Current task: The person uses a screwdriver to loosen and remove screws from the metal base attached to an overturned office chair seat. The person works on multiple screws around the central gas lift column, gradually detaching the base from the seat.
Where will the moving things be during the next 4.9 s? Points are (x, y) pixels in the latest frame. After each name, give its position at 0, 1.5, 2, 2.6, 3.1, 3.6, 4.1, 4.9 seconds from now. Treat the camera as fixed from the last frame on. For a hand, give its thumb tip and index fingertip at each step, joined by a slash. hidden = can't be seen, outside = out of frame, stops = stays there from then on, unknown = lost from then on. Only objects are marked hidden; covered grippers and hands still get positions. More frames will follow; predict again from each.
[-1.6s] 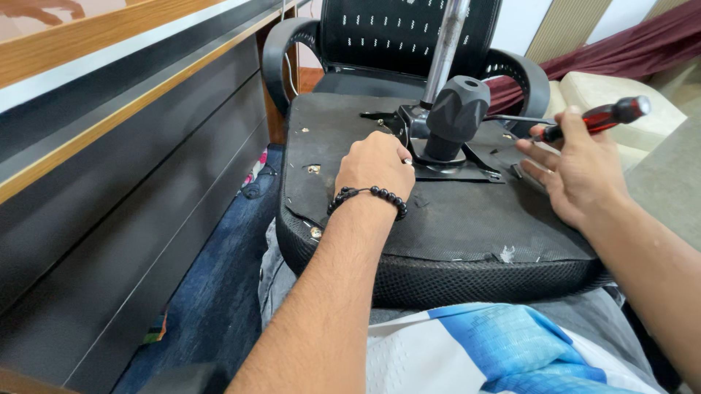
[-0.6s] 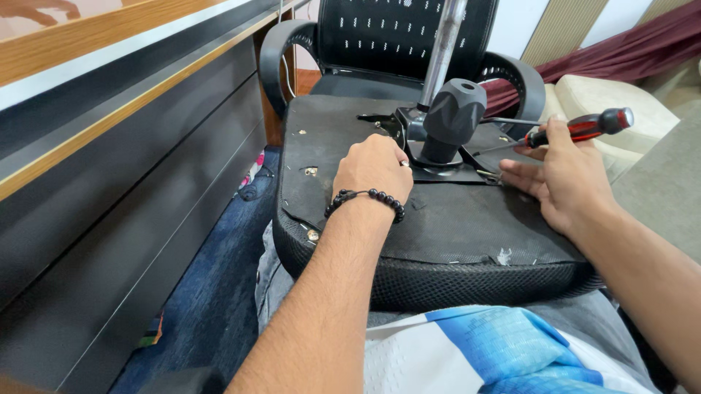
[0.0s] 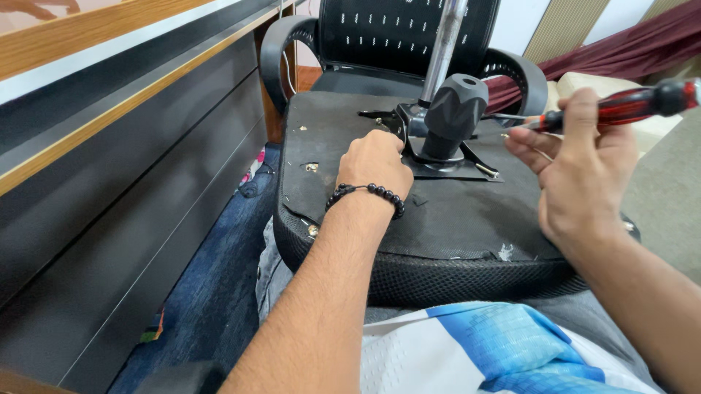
red and black screwdriver: (586, 115) (521, 100) (465, 71) (433, 71) (432, 72) (457, 77) (466, 76) (454, 72)
right hand: (588, 97)/(574, 108) (509, 86)/(492, 99) (438, 65)/(437, 74) (415, 114)/(398, 112) (416, 122)/(403, 121) (424, 122)/(416, 118) (423, 123)/(414, 118) (413, 125)/(405, 122)

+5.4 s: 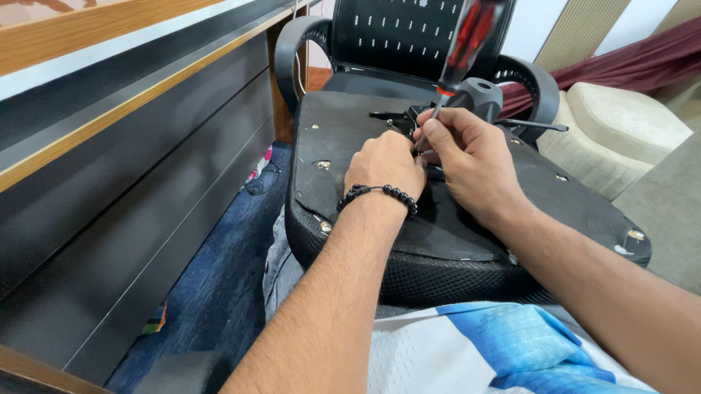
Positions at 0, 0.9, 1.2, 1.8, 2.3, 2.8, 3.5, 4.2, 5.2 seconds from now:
red and black screwdriver: (455, 70) (459, 73) (444, 68) (454, 71) (469, 73) (452, 72) (450, 67) (477, 77) (490, 85)
left hand: (422, 161)/(410, 154) (413, 158)/(418, 147) (428, 159)/(419, 156) (420, 166)/(417, 159) (412, 157)/(418, 146) (420, 156)/(417, 151) (436, 164)/(415, 158) (406, 158)/(413, 148) (408, 162)/(406, 149)

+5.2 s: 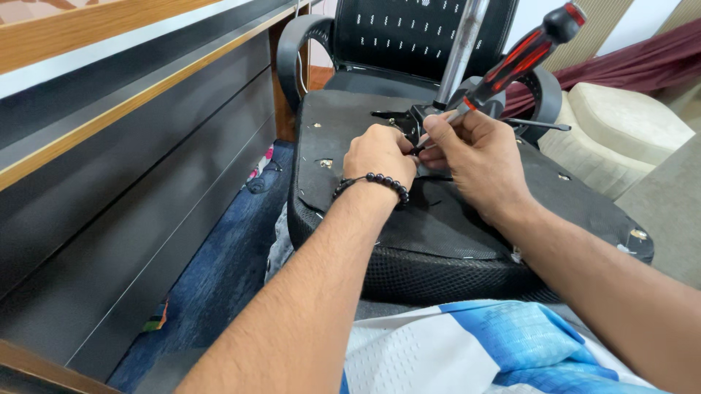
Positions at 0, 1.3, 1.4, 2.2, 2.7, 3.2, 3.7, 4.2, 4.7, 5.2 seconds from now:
red and black screwdriver: (495, 83) (522, 84) (520, 85) (508, 86) (492, 79) (482, 82) (475, 73) (485, 85) (454, 75) (460, 70)
left hand: (411, 160)/(410, 147) (404, 155)/(405, 155) (406, 155)/(407, 156) (412, 166)/(417, 159) (426, 166)/(422, 158) (430, 165)/(423, 158) (426, 157)/(423, 148) stops
right hand: (432, 120)/(428, 127) (454, 110)/(449, 131) (452, 112)/(448, 133) (440, 115)/(437, 132) (433, 118)/(440, 142) (432, 116)/(433, 142) (424, 113)/(431, 144) (436, 107)/(442, 94) (463, 73)/(445, 54) (450, 57)/(464, 51)

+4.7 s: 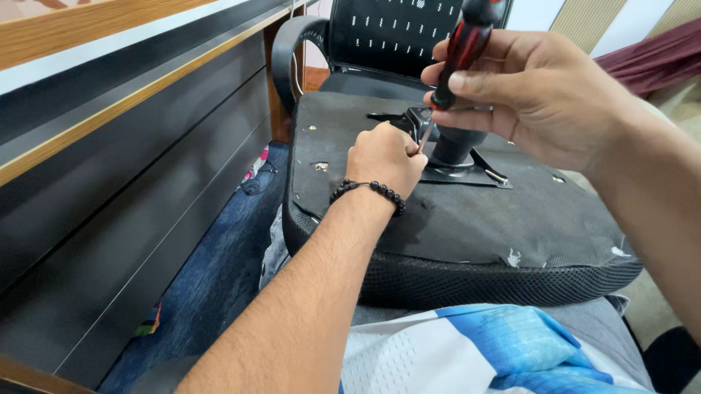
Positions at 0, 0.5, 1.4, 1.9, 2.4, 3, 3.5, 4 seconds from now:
red and black screwdriver: (448, 81) (454, 75) (451, 71) (468, 74) (449, 69) stops
right hand: (457, 79)/(439, 60) (444, 63)/(458, 56) (448, 79)/(456, 61) (451, 73)/(452, 62) (438, 68)/(452, 58) (472, 40)/outside (462, 40)/outside (446, 30)/outside

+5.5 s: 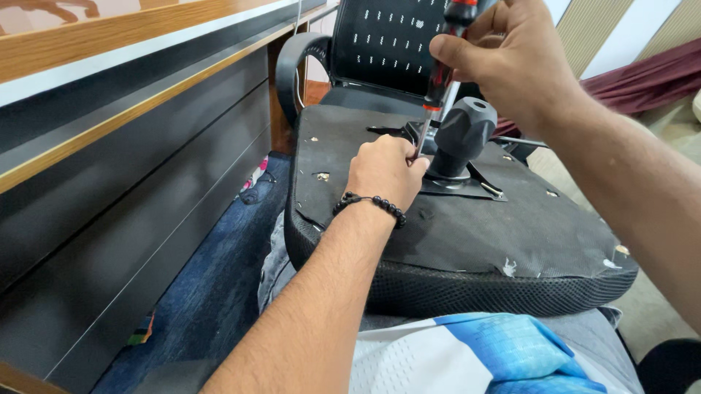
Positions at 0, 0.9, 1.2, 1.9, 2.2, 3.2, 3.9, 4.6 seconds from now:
red and black screwdriver: (439, 83) (458, 88) (452, 88) (450, 90) (444, 87) (435, 91) (435, 81) (448, 94)
right hand: (438, 45)/(451, 42) (457, 45)/(486, 14) (470, 45)/(483, 12) (445, 35)/outside (462, 47)/(479, 5) (447, 52)/(472, 8) (448, 52)/(450, 7) (444, 49)/(482, 29)

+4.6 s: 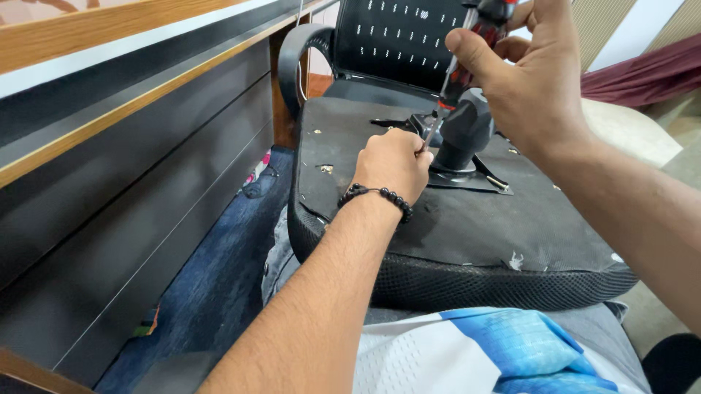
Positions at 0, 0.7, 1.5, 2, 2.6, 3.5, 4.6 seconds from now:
left hand: (430, 153)/(423, 155) (431, 151)/(423, 155) (424, 163)/(424, 155) (418, 163)/(425, 148) (418, 165)/(421, 156) (420, 165)/(419, 157) (416, 157)/(421, 155)
right hand: (454, 36)/(494, 14) (486, 36)/outside (468, 25)/(483, 23) (474, 25)/(487, 7) (488, 12)/(487, 28) (475, 47)/outside (484, 47)/(507, 2)

